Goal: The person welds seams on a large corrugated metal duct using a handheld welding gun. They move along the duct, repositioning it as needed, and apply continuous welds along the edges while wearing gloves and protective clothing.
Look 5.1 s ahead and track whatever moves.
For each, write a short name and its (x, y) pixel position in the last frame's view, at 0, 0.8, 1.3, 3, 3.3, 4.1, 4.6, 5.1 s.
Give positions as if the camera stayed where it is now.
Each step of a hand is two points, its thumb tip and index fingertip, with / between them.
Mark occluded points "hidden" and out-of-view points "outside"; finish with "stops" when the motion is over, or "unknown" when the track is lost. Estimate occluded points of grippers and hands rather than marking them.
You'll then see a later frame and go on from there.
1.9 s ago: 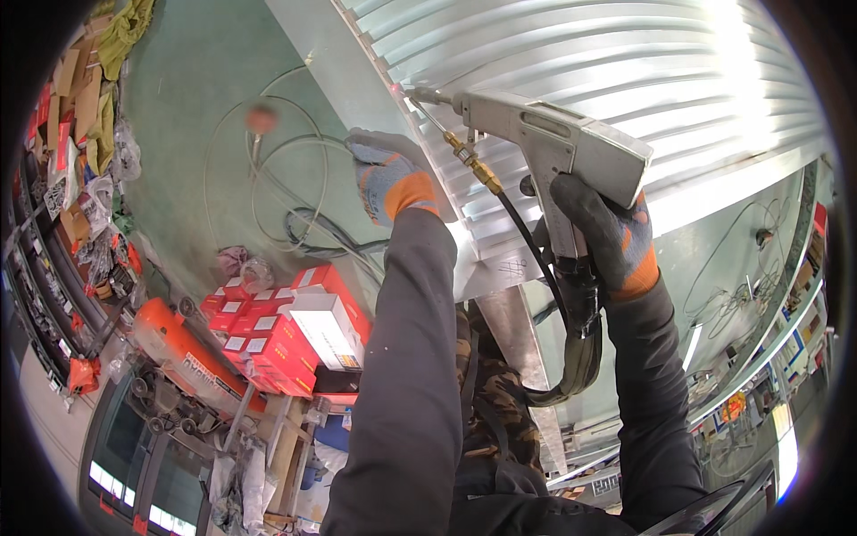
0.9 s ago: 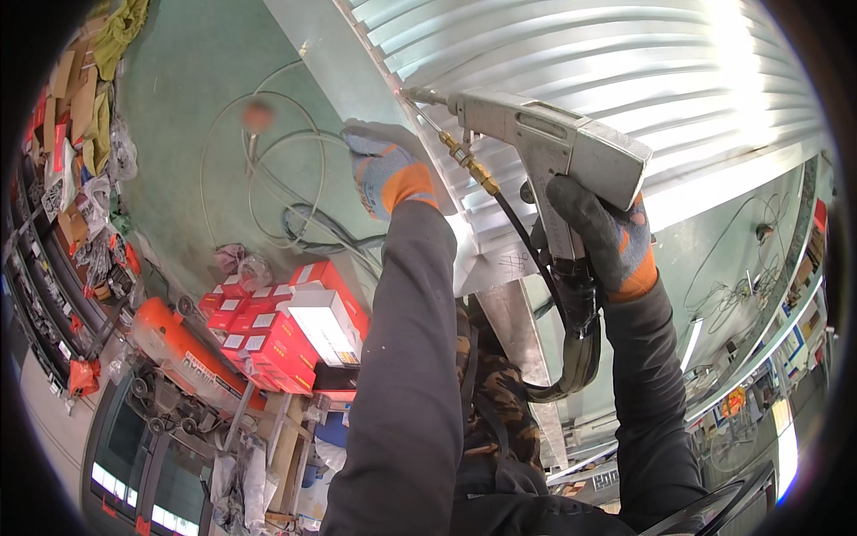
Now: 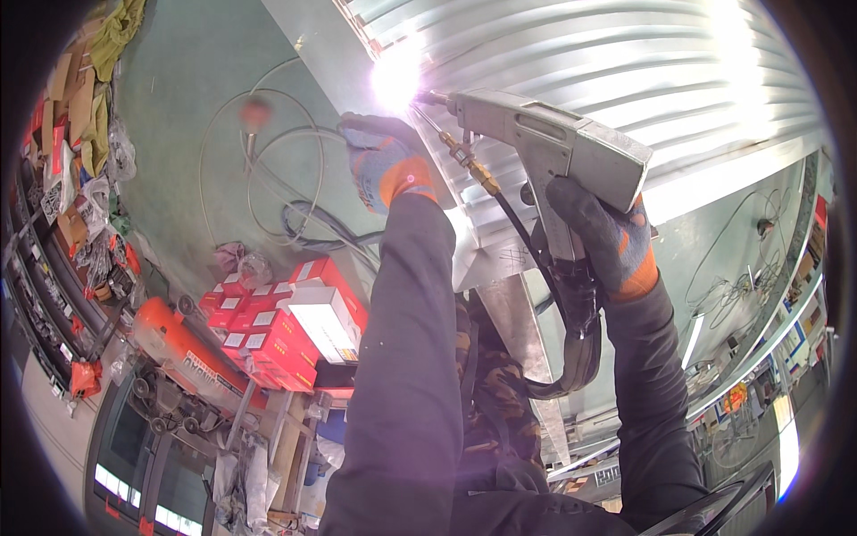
silver handheld welding gun: (545, 142) (556, 174) (567, 178) (561, 210) (563, 211) (562, 214) (560, 226) (577, 247)
left hand: (407, 176)/(403, 170) (389, 165)/(383, 163) (400, 159)/(394, 157) (360, 159)/(353, 159) (373, 162)/(368, 161) (382, 169)/(378, 163) (375, 167)/(371, 160) (386, 168)/(377, 166)
right hand: (568, 192)/(559, 167) (576, 238)/(570, 197) (580, 240)/(580, 197) (581, 275)/(568, 230) (574, 272)/(568, 228) (577, 269)/(568, 241) (572, 286)/(573, 244) (590, 306)/(585, 267)

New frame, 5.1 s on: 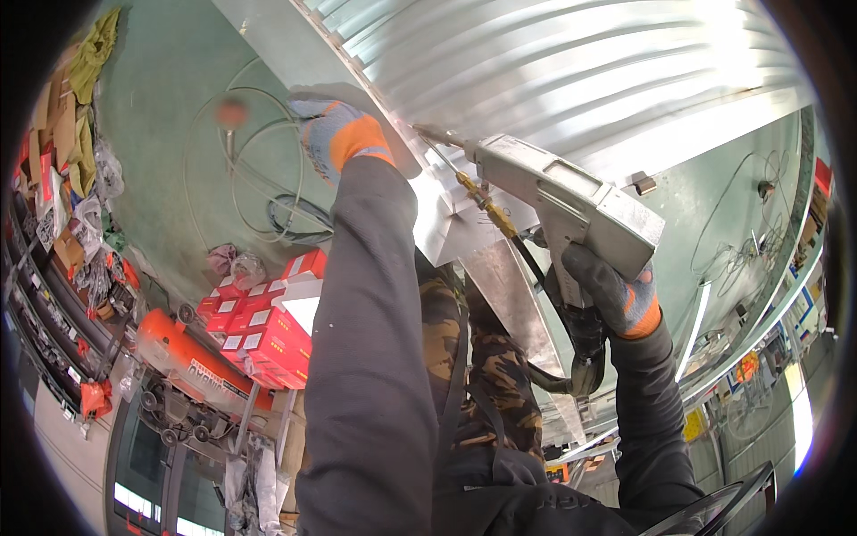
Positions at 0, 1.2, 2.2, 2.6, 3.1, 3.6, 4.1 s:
silver handheld welding gun: (562, 200) (549, 201) (560, 229) (560, 230) (560, 231) (559, 238) (574, 256)
left hand: (358, 147)/(350, 146) (394, 145)/(382, 130) (311, 109)/(329, 118) (313, 112)/(333, 115) (343, 102)/(342, 121) (376, 150)/(348, 137) (307, 107)/(328, 113)
right hand: (585, 267)/(574, 223) (567, 266)/(562, 220) (597, 293)/(576, 237) (580, 287)/(575, 237) (602, 296)/(566, 243) (603, 303)/(569, 247) (605, 307)/(583, 270)

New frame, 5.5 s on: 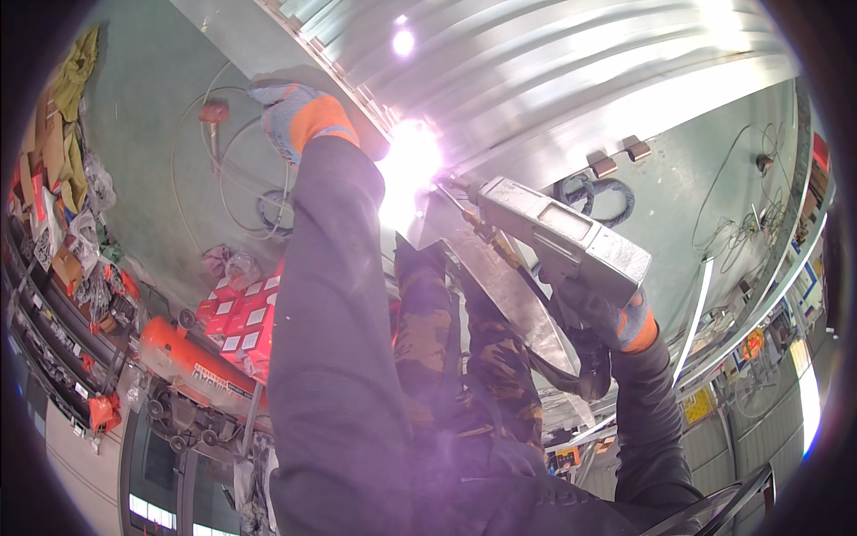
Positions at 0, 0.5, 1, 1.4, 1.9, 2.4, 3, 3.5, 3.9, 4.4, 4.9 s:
silver handheld welding gun: (558, 240) (573, 281) (516, 339) (491, 333) (477, 323) (480, 320) (481, 321) (477, 327) (477, 328) (473, 333) (467, 338)
left hand: (318, 130)/(308, 128) (290, 122)/(287, 106) (349, 228)/(358, 212) (430, 428)/(446, 412) (410, 415)/(426, 397) (412, 414)/(424, 397) (410, 411)/(425, 396) (408, 419)/(428, 399) (411, 412)/(428, 398) (407, 419)/(422, 403) (408, 421)/(423, 411)
right hand: (618, 300)/(577, 249) (587, 351)/(571, 314) (495, 414)/(497, 374) (455, 401)/(468, 376) (431, 382)/(451, 358) (430, 374)/(451, 355) (435, 373)/(462, 348) (443, 372)/(454, 350) (443, 375)/(452, 353) (437, 377)/(446, 356) (431, 383)/(440, 361)

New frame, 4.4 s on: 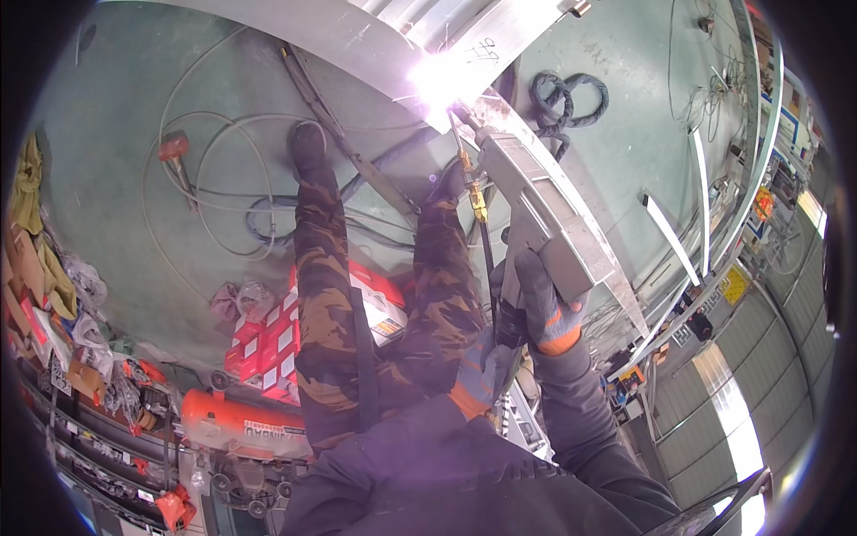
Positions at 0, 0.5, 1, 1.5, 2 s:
silver handheld welding gun: (534, 209) (532, 215) (532, 216) (530, 229) (530, 237)
left hand: (499, 351)/(506, 331) (502, 352)/(511, 338) (501, 358)/(507, 343) (497, 361)/(507, 348) (504, 370)/(506, 353)

